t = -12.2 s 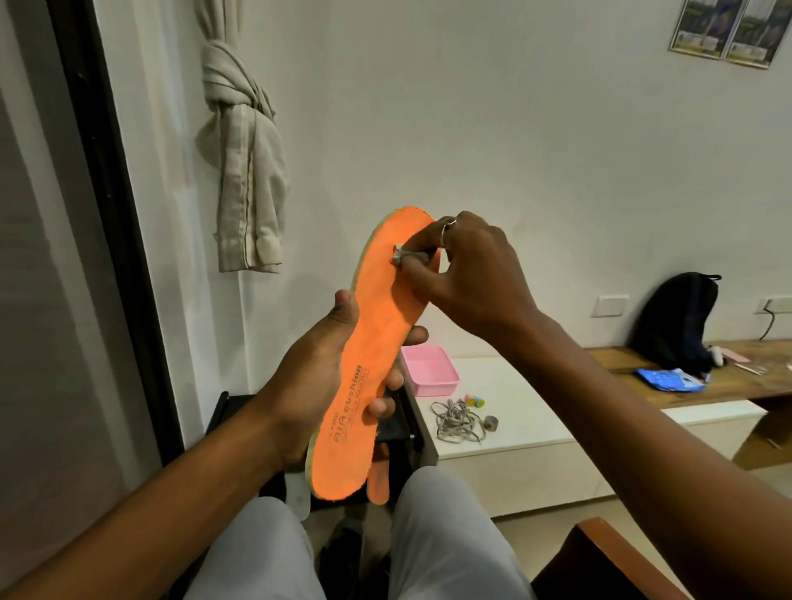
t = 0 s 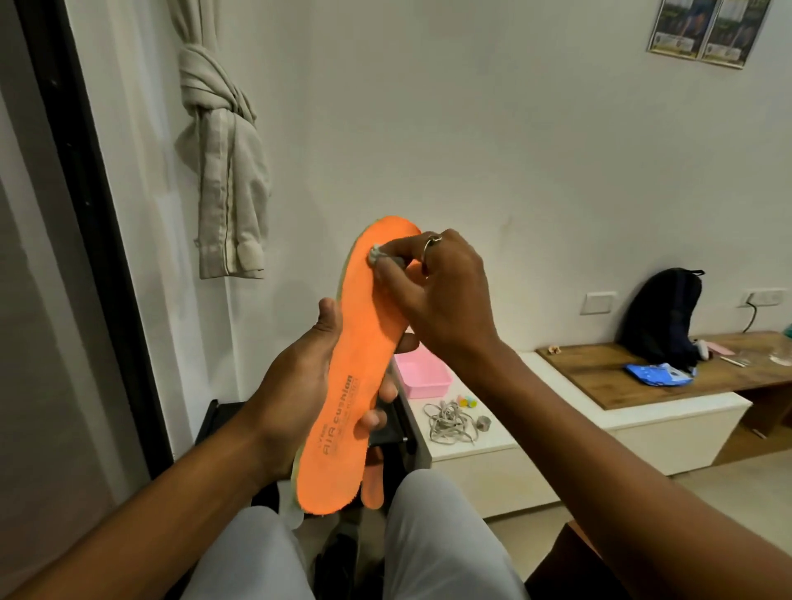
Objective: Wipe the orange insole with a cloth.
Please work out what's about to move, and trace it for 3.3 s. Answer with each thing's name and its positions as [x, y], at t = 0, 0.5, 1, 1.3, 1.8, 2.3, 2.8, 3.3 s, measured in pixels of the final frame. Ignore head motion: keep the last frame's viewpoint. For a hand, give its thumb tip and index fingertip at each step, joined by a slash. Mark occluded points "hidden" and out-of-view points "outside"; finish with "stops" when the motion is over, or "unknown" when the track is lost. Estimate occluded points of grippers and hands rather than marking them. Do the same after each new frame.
orange insole: [359, 359] [350, 354] [347, 349] [321, 338] [311, 331] [314, 331] [309, 335] [317, 332]
small pale cloth: hidden hidden [346, 321] [285, 407] [281, 378] [303, 359] [302, 382] [313, 349]
left hand: [338, 302]/[374, 331] [330, 289]/[370, 321] [323, 278]/[368, 305] [281, 280]/[358, 305] [270, 273]/[348, 298] [278, 278]/[352, 302] [268, 278]/[341, 306] [279, 282]/[348, 306]

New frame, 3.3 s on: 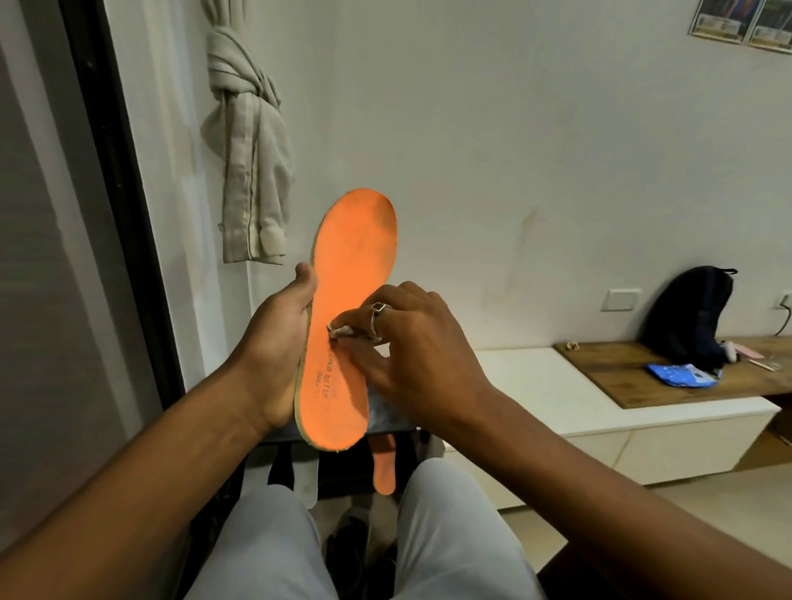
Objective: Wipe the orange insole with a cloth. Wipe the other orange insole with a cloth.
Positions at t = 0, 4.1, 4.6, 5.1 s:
orange insole: [343, 315] [345, 466] stops
orange insole with dark smudges: [384, 464] [384, 464] [375, 471] [365, 479]
small pale cloth: [339, 332] [387, 390] [388, 387] [387, 374]
right hand: [342, 337]/[334, 322] [389, 390]/[388, 387] [390, 388]/[387, 383] [390, 374]/[386, 365]

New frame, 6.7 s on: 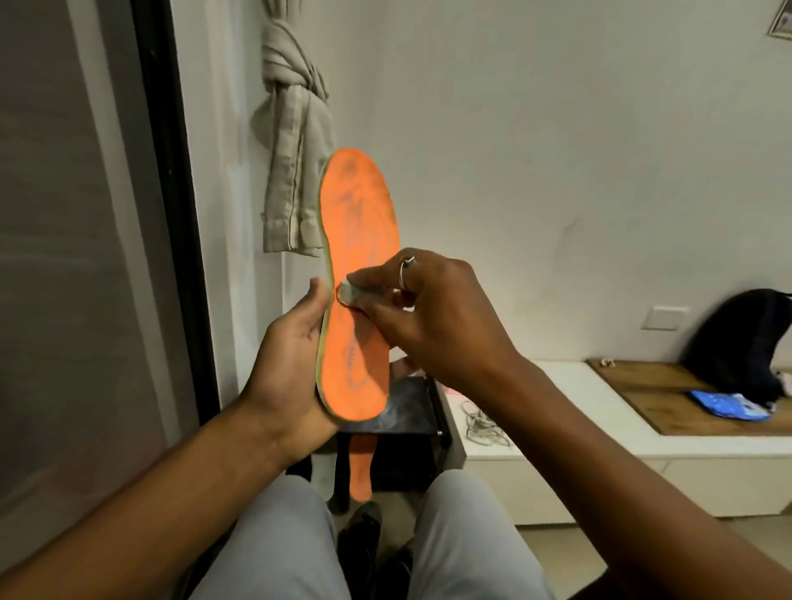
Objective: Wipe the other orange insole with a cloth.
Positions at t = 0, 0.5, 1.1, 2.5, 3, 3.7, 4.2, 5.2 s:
orange insole with dark smudges: [358, 282] [350, 275] [362, 294] [359, 301] [379, 307] [372, 307] [372, 304] [352, 302]
small pale cloth: [350, 294] [332, 345] [357, 337] [334, 381] [379, 343] [365, 367] [348, 341] [349, 410]
left hand: [324, 280]/[394, 279] [310, 281]/[386, 285] [324, 293]/[398, 301] [323, 288]/[407, 299] [341, 293]/[416, 297] [337, 291]/[416, 300] [331, 291]/[415, 308] [311, 284]/[392, 304]
right hand: [356, 295]/[356, 282] [341, 351]/[333, 343] [367, 347]/[364, 348] [350, 379]/[336, 373] [393, 341]/[379, 324] [380, 359]/[365, 348] [359, 349]/[353, 334] [349, 403]/[372, 407]

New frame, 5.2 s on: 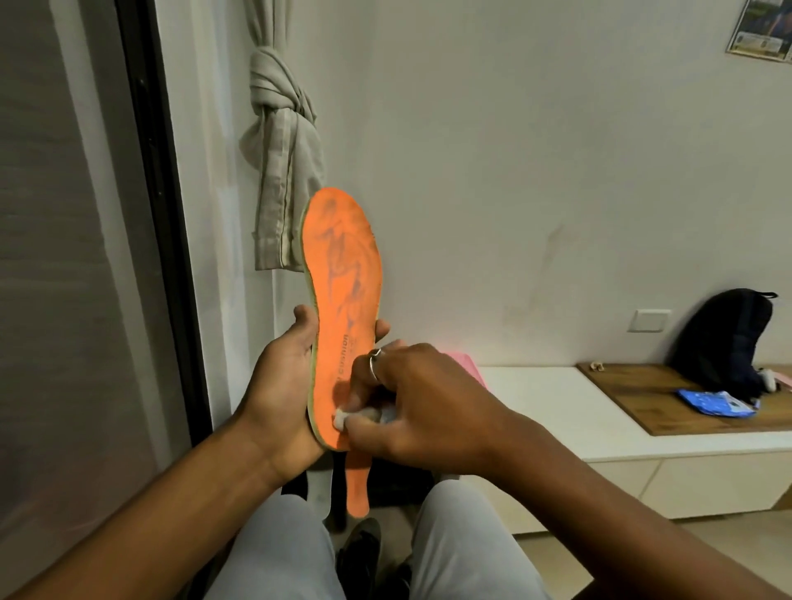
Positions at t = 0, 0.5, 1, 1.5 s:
orange insole with dark smudges: [344, 317] [370, 327] [374, 334] [383, 340]
small pale cloth: [344, 421] [364, 343] [360, 369] [371, 380]
left hand: [303, 301]/[382, 317] [336, 314]/[414, 320] [345, 322]/[415, 331] [355, 325]/[423, 329]
right hand: [344, 414]/[366, 418] [369, 350]/[371, 347] [364, 371]/[371, 375] [374, 374]/[380, 375]

